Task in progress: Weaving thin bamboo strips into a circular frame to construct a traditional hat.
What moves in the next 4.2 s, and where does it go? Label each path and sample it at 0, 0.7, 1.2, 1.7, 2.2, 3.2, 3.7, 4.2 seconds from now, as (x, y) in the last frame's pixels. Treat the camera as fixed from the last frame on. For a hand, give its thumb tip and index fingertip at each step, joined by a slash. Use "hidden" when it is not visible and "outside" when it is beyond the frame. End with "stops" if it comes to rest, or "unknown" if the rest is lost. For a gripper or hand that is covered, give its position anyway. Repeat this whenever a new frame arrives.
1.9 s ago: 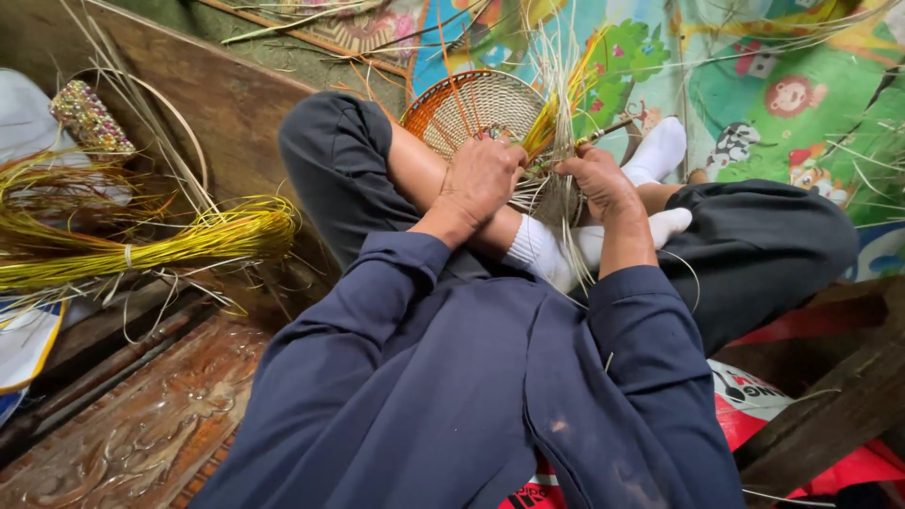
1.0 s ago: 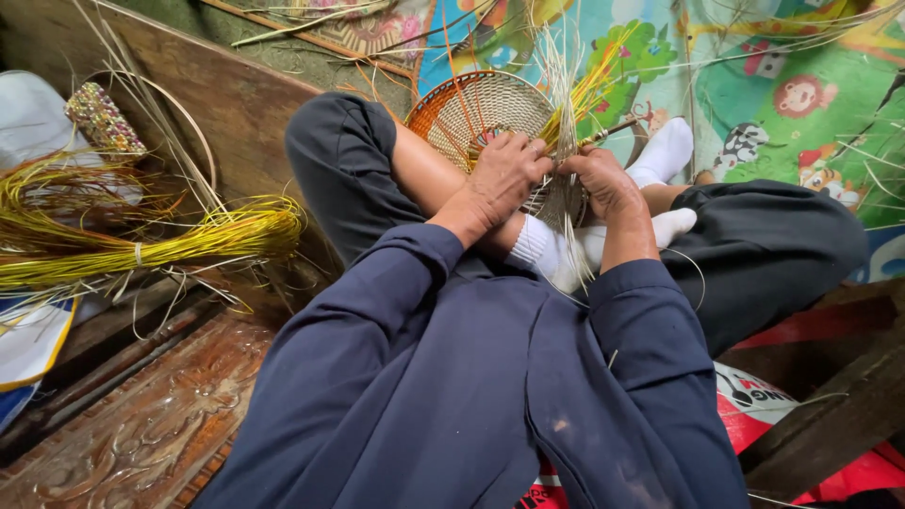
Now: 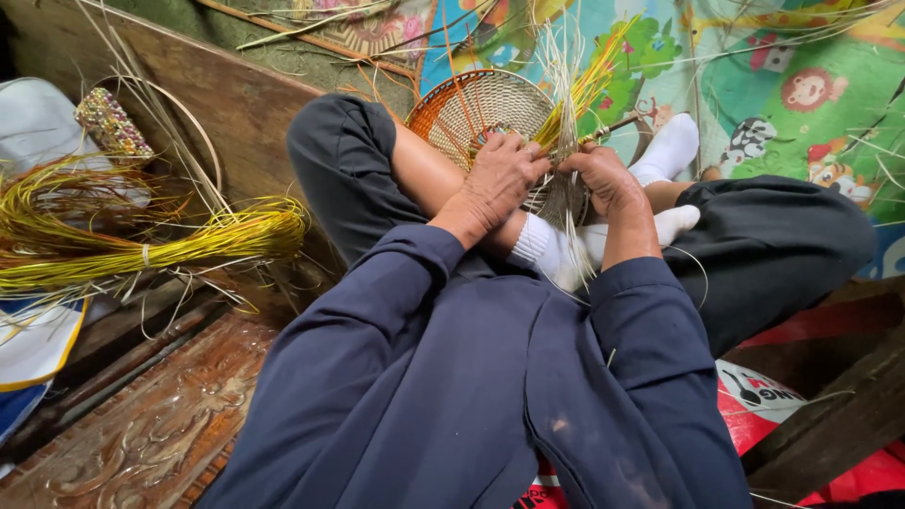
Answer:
left hand: (536, 165)/(541, 170) (540, 161)/(540, 166) (545, 165)/(543, 168) (547, 166)/(547, 165) (529, 201)/(521, 197) (356, 98)/(354, 97) (300, 127)/(312, 123) (276, 118)/(284, 125)
right hand: (566, 165)/(570, 156) (562, 167)/(564, 153) (567, 166)/(572, 153) (567, 165)/(570, 149) (600, 157)/(601, 143) (591, 162)/(591, 162) (588, 164)/(585, 166) (594, 193)/(591, 169)

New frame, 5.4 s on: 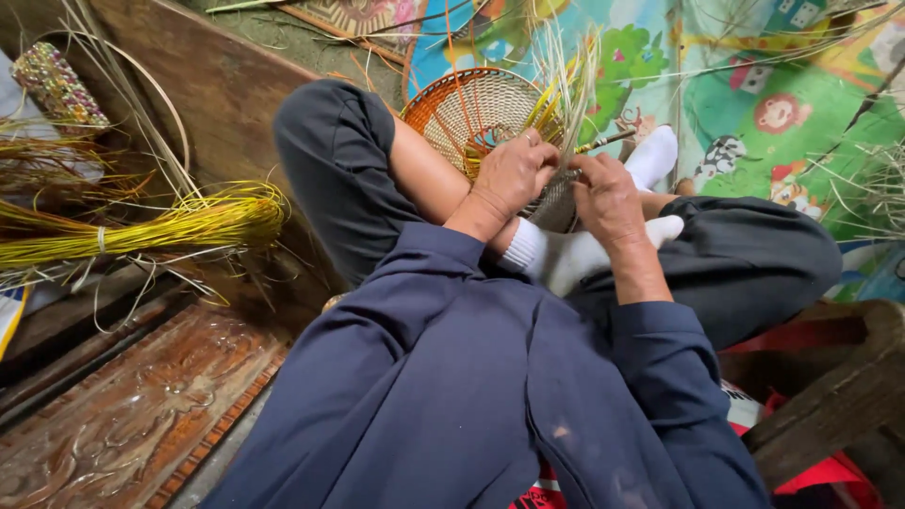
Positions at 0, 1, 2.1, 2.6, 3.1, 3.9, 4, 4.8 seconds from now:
left hand: (552, 175)/(550, 165) (534, 164)/(537, 166) (550, 171)/(545, 167) (563, 175)/(552, 157) (566, 185)/(554, 164) (550, 174)/(543, 163) stops
right hand: (574, 186)/(570, 168) (556, 175)/(551, 177) (573, 133)/(586, 139) (561, 165)/(576, 175) (569, 178)/(580, 178) (571, 185)/(578, 185) (571, 190)/(574, 194) (580, 177)/(578, 177)

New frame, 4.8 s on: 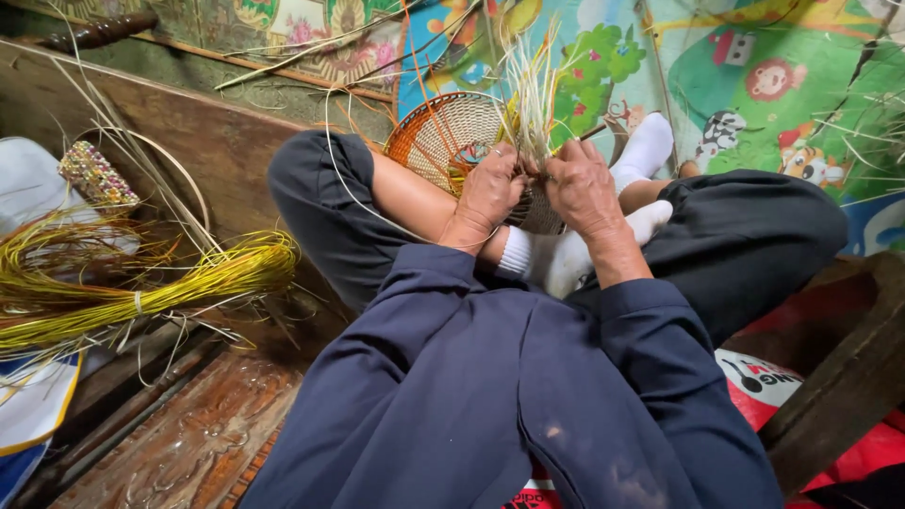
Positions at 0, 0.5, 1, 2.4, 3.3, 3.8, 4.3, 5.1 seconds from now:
right hand: (552, 178)/(550, 178) (550, 185)/(555, 185) (540, 171)/(561, 174) (549, 169)/(554, 174) (554, 186)/(552, 181) (547, 175)/(557, 178) (550, 175)/(556, 175) (559, 206)/(560, 203)

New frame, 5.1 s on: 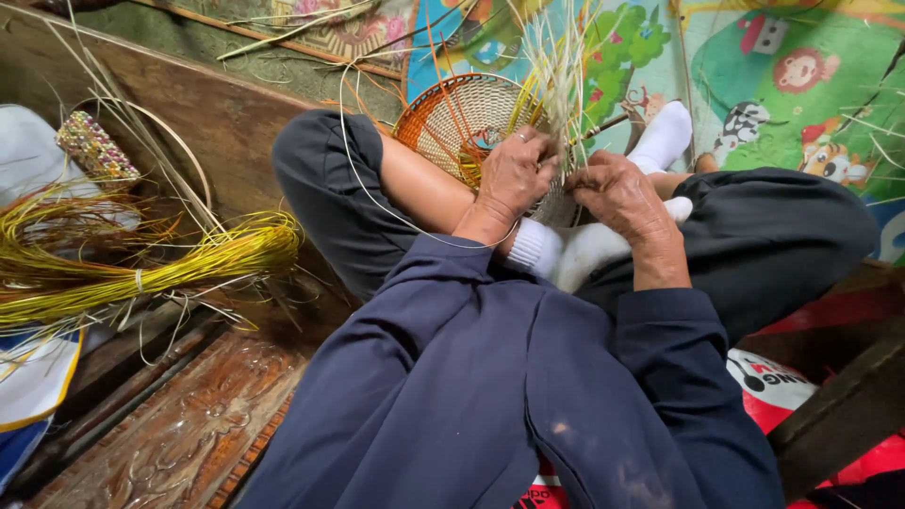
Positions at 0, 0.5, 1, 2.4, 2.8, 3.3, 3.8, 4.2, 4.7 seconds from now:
right hand: (573, 196)/(574, 193) (568, 158)/(579, 159) (565, 160)/(572, 167) (566, 144)/(575, 152) (565, 167)/(572, 168) (568, 153)/(575, 155) (571, 167)/(574, 161) (570, 164)/(571, 155) (571, 173)/(569, 157)

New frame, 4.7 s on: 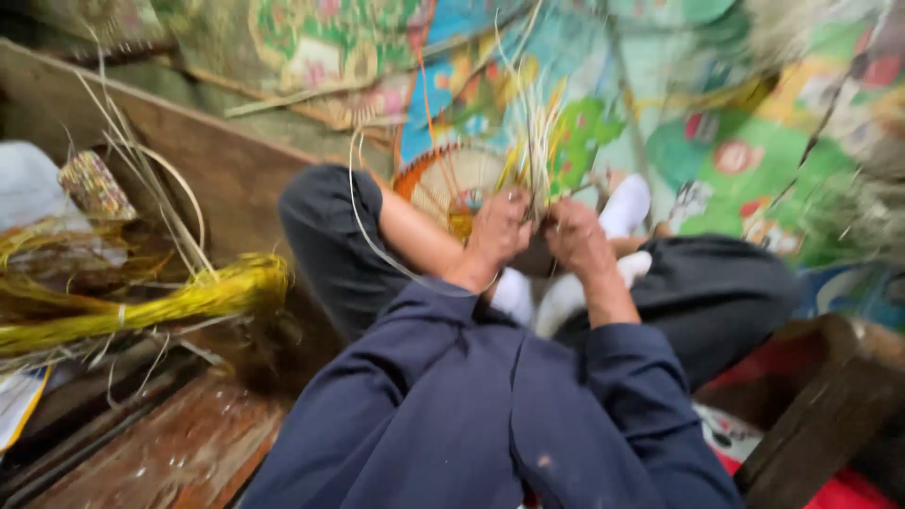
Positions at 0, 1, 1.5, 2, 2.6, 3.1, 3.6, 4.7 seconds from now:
left hand: (533, 222)/(527, 201) (535, 221)/(524, 219) (533, 223)/(520, 220) (529, 220)/(517, 216) (535, 221)/(523, 208) (538, 221)/(523, 210) (537, 219)/(529, 213) (520, 131)/(520, 133)
right hand: (547, 233)/(546, 219) (549, 217)/(550, 213) (540, 207)/(547, 199) (545, 203)/(547, 204) (545, 234)/(548, 226) (540, 200)/(548, 210) (547, 224)/(545, 215) (558, 222)/(542, 243)

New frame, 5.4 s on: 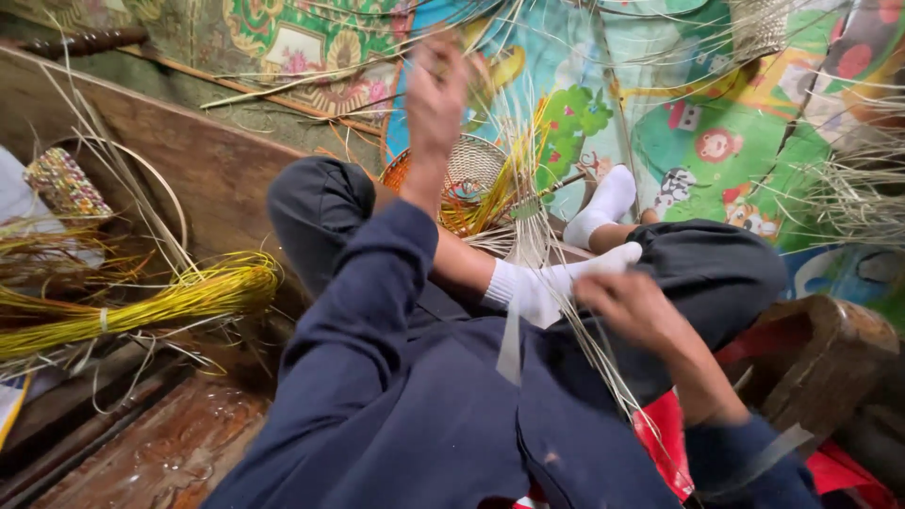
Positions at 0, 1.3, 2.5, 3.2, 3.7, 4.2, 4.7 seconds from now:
partly woven bamboo piece with loose pale strips: (527, 212) (540, 228) (534, 219) (541, 217) (532, 215) (531, 229) (539, 228)
left hand: (453, 53)/(463, 54) (594, 182)/(602, 178) (597, 362)/(614, 338) (641, 377)/(650, 357) (638, 312)/(652, 286) (579, 210)/(587, 200) (547, 211)/(540, 214)
right hand: (585, 294)/(582, 294) (540, 222)/(545, 217) (859, 71)/(853, 68) (547, 208)/(550, 210) (550, 210)/(550, 208) (538, 213)/(542, 213) (541, 206)/(544, 214)

